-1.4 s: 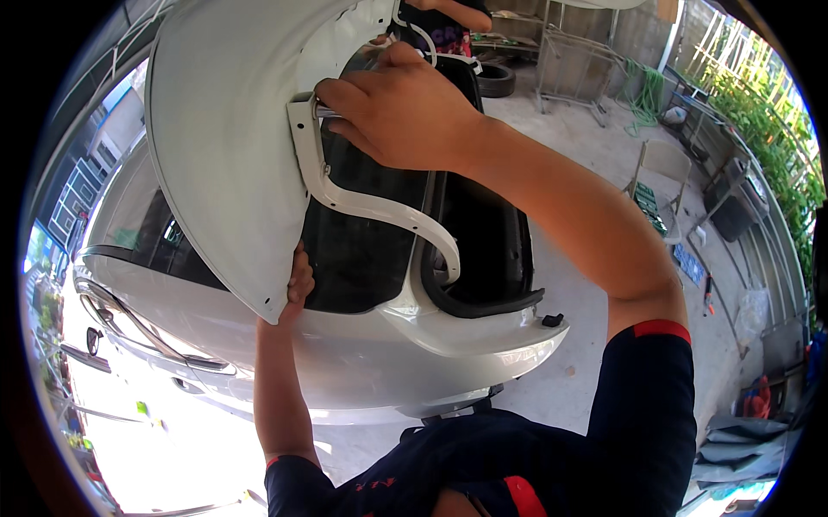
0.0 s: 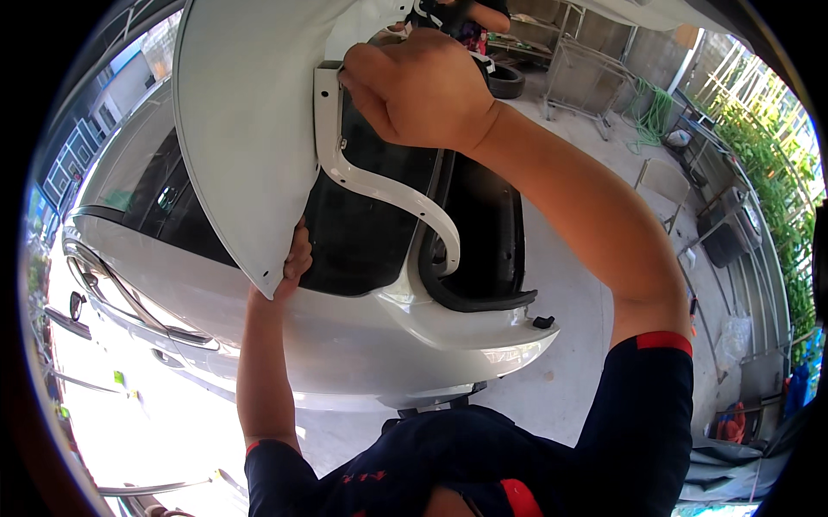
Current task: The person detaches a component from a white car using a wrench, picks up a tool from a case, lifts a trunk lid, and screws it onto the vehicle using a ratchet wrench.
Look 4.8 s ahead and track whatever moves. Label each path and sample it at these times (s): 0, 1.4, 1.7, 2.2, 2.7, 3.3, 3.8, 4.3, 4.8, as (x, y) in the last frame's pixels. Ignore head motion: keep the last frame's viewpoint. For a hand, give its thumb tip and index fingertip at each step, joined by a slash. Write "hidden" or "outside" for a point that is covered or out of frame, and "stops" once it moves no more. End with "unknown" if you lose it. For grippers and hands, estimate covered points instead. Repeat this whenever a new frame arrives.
white trunk lid: (259, 97) (293, 76) (296, 77) (299, 76) (300, 75) (295, 76) (293, 77) (287, 77) (285, 70)
silver socket wrench: (344, 75) (351, 149) (352, 148) (361, 152) (356, 150) (363, 147) (349, 148) stops
right hand: (352, 79)/(371, 83) (357, 138)/(369, 140) (355, 134)/(369, 140) (358, 136)/(364, 151) (361, 154)/(363, 147) (355, 138)/(360, 149) (353, 138)/(364, 147) (357, 144)/(362, 135) (353, 139)/(363, 142)

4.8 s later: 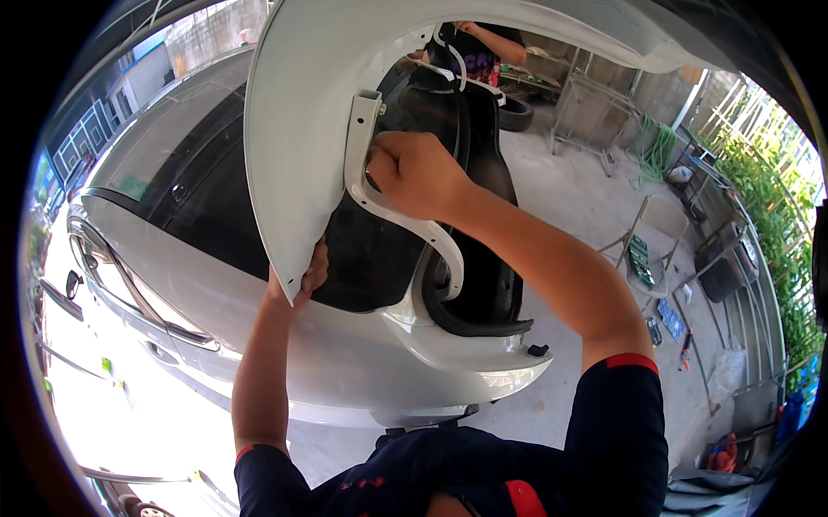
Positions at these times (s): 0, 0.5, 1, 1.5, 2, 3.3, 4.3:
white trunk lid: (316, 88) (313, 94) (301, 102) (312, 78) (288, 87) (293, 95) hidden
silver socket wrench: (370, 171) (369, 171) (376, 172) (405, 168) (396, 119) (392, 112) (579, 305)
right hand: (376, 164)/(385, 167) (383, 162)/(392, 168) (375, 156)/(371, 177) (410, 194)/(396, 176) (393, 129)/(386, 113) (392, 132)/(384, 128) (581, 314)/(576, 316)

